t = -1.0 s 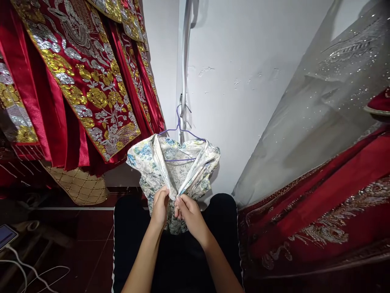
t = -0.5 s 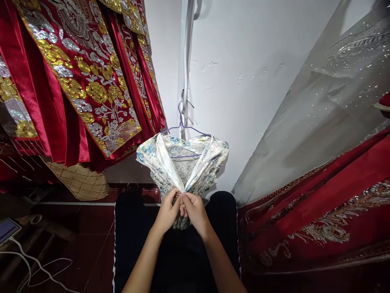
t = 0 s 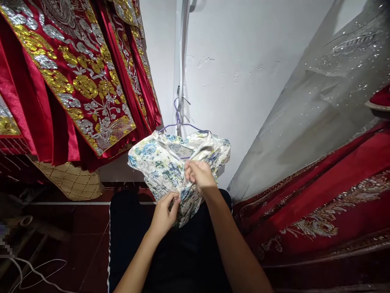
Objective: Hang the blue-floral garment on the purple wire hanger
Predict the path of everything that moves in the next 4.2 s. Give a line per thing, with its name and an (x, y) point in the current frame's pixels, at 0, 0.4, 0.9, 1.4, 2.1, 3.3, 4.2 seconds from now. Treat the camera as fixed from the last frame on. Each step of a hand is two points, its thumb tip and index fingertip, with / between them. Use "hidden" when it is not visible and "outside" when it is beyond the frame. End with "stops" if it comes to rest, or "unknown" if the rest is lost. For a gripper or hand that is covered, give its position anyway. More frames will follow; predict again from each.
blue-floral garment: (179, 173) (172, 171) (173, 174) (168, 166) (178, 198) (176, 188) (175, 185)
purple wire hanger: (179, 129) (179, 129) (179, 129) (179, 129) (179, 129) (179, 129) (186, 136)
left hand: (181, 200)/(183, 202) (174, 181)/(177, 178) (181, 145)/(182, 146) (124, 149)/(127, 156) (177, 172)/(179, 174) (155, 184)/(150, 188) (147, 143)/(154, 135)
right hand: (186, 161)/(185, 169) (184, 139)/(183, 147) (185, 146)/(183, 154) (170, 174)/(169, 182) (187, 172)/(179, 181) (197, 152)/(200, 158) (206, 155)/(206, 149)

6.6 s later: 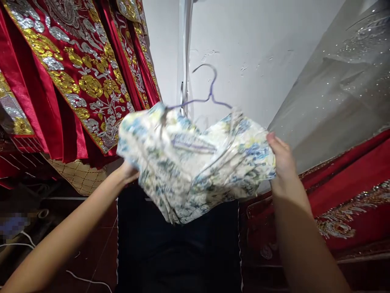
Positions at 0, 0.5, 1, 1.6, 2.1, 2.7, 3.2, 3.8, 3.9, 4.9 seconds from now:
blue-floral garment: (192, 167) (176, 171) (180, 156) (178, 167) (178, 165) (184, 164) (184, 161) (182, 159) (175, 159) (181, 204)
purple wire hanger: (206, 112) (165, 137) (186, 101) (181, 121) stops
right hand: (263, 133)/(256, 137) (228, 139)/(222, 145) (235, 114)/(228, 124) (204, 173)/(203, 175) (184, 177)/(184, 189) (184, 169)/(185, 179) (192, 121)/(189, 129) (187, 148)/(186, 156) (186, 161)/(185, 169) (178, 187)/(179, 187)

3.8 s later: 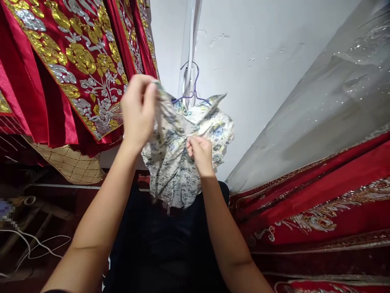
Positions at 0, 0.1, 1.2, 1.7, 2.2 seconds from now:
blue-floral garment: (183, 151) (175, 150) (179, 196) (177, 179) (180, 176)
right hand: (189, 140)/(187, 148) (186, 153)/(184, 161) (177, 178)/(177, 179) unknown

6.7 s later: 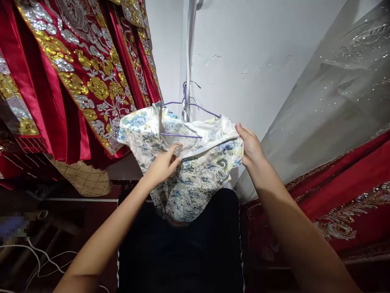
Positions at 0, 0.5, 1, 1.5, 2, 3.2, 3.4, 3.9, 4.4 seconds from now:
blue-floral garment: (186, 167) (188, 167) (178, 164) (181, 164) (185, 164) (186, 165) (189, 175) (186, 194) (187, 182)
left hand: (181, 159)/(183, 148) (178, 176)/(174, 176) (181, 181)/(168, 171) (187, 184)/(186, 184) (184, 183)/(184, 186) (136, 152)/(137, 161) (161, 164)/(161, 168) (191, 161)/(190, 149) (170, 175)/(165, 181)
right hand: (238, 122)/(229, 128) (231, 161)/(230, 158) (184, 184)/(182, 193) (185, 182)/(186, 192) unknown

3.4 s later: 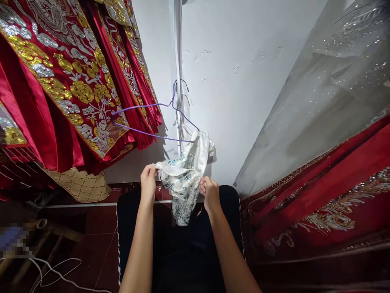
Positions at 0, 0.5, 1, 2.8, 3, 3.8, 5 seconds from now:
blue-floral garment: (186, 175) (182, 195) (184, 182) (184, 165) (183, 164) (152, 232) (174, 165)
purple wire hanger: (163, 118) (163, 118) (163, 118) (170, 110) (172, 110) (172, 146) (178, 113)
left hand: (157, 165)/(157, 169) (184, 161)/(183, 149) (165, 176)/(160, 183) (150, 120)/(150, 122) (150, 121)/(148, 125) (206, 126)/(203, 131) (170, 146)/(170, 152)
right hand: (200, 175)/(203, 187) (187, 161)/(177, 170) (195, 133)/(192, 134) unknown

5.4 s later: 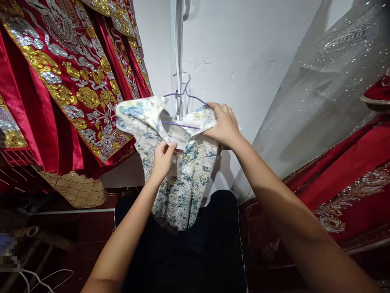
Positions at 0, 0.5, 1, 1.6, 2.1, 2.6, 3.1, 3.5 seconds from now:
blue-floral garment: (177, 159) (179, 171) (178, 169) (184, 168) stops
purple wire hanger: (184, 103) (184, 124) stops
left hand: (176, 143)/(176, 149) (170, 168)/(171, 174) (173, 173)/(174, 181) (186, 189)/(185, 192) (185, 190)/(186, 190) (184, 190)/(184, 191) (185, 190)/(185, 190) (190, 193)/(188, 193)
right hand: (201, 130)/(208, 105) (197, 169)/(198, 160) (184, 185)/(183, 193) (186, 188)/(188, 198) (191, 173)/(191, 183) (188, 152)/(187, 159) (191, 131)/(188, 135) (195, 122)/(190, 127)

